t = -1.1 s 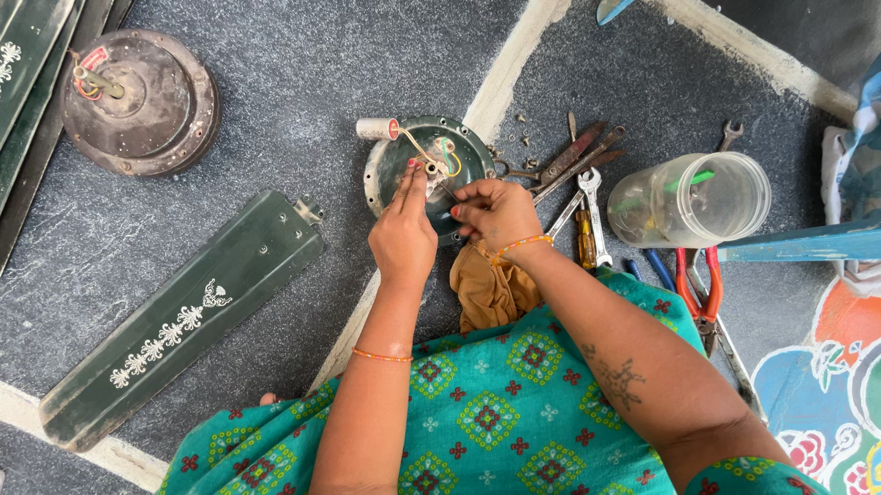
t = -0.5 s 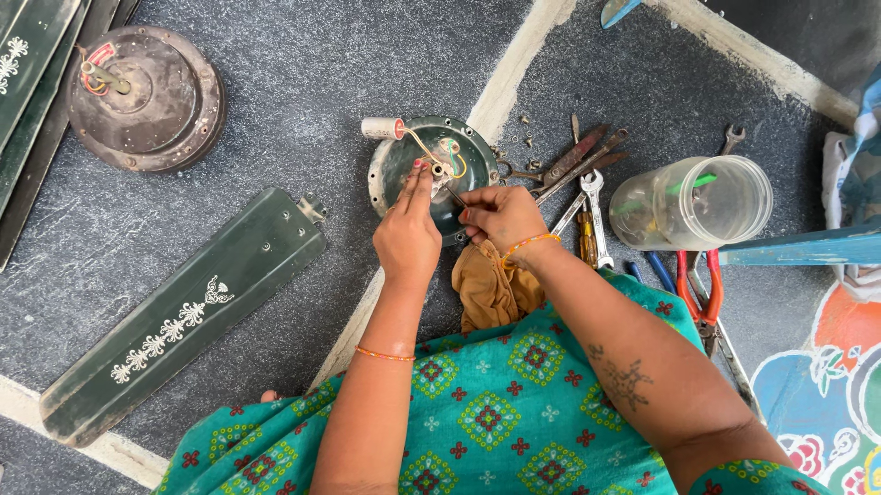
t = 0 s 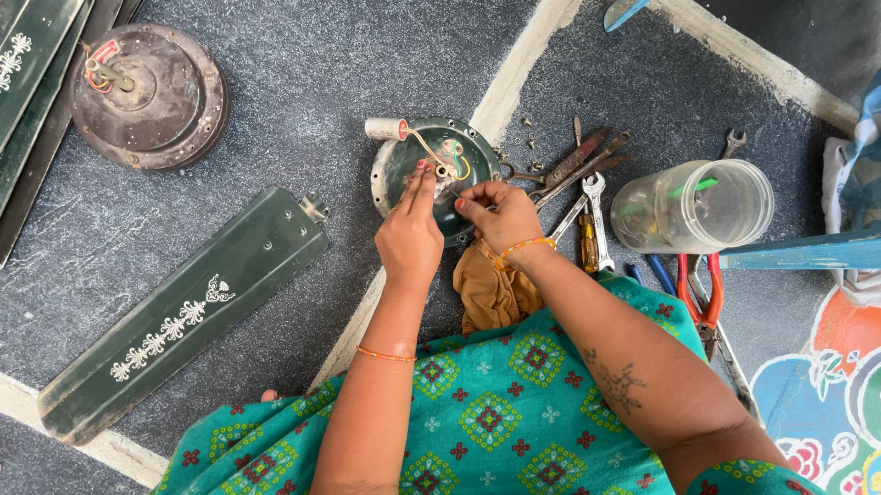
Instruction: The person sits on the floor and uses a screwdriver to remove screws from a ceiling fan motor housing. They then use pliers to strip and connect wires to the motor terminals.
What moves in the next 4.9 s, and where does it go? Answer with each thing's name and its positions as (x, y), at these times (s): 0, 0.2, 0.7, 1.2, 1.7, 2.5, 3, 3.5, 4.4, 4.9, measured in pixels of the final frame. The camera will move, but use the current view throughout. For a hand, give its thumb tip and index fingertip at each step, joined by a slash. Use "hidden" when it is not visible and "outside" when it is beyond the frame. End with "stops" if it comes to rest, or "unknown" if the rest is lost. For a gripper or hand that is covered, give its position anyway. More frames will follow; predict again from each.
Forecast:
thin dark metal pin: (456, 194) (455, 194) (461, 194) (458, 196) (456, 195) (465, 183) (471, 181) (474, 182) hidden hidden
right hand: (461, 206)/(462, 204) (470, 203)/(459, 196) (465, 206)/(476, 190) (465, 206)/(462, 208) (454, 211)/(463, 212) (457, 190)/(460, 193) (448, 186)/(452, 192) (447, 185)/(450, 193) (509, 165)/(515, 159) (521, 172)/(528, 169)

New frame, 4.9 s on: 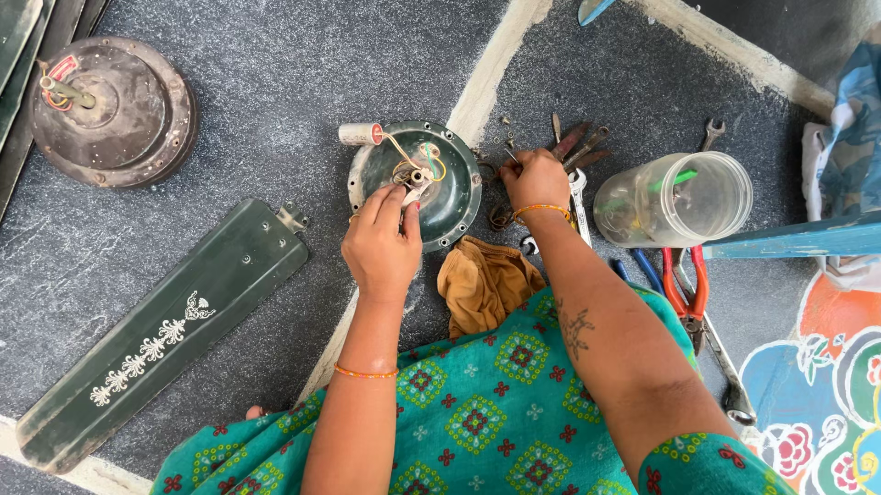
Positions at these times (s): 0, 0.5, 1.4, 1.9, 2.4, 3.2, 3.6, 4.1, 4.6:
white plastic ring connector with wired capacitor: (417, 190) (415, 190) (416, 191) (415, 190) (395, 179) (385, 169) (372, 169) (368, 176) (380, 177)
thin dark metal pin: hidden hidden (490, 145) (495, 135) (472, 149) hidden hidden (543, 122) hidden
left hand: (413, 204)/(402, 189) (410, 208)/(404, 197) (407, 205)/(404, 197) (409, 203)/(402, 195) (383, 189)/(378, 181) (373, 178)/(369, 169) (359, 177)/(356, 169) (354, 183)/(352, 177) (366, 184)/(364, 179)
right hand: (504, 173)/(511, 169) (491, 143)/(490, 140) (455, 154)/(451, 152) (461, 143)/(454, 144) (442, 167)/(434, 155) (452, 146)/(446, 149) (512, 135)/(509, 134) (523, 135)/(518, 137) (477, 136)/(475, 124)

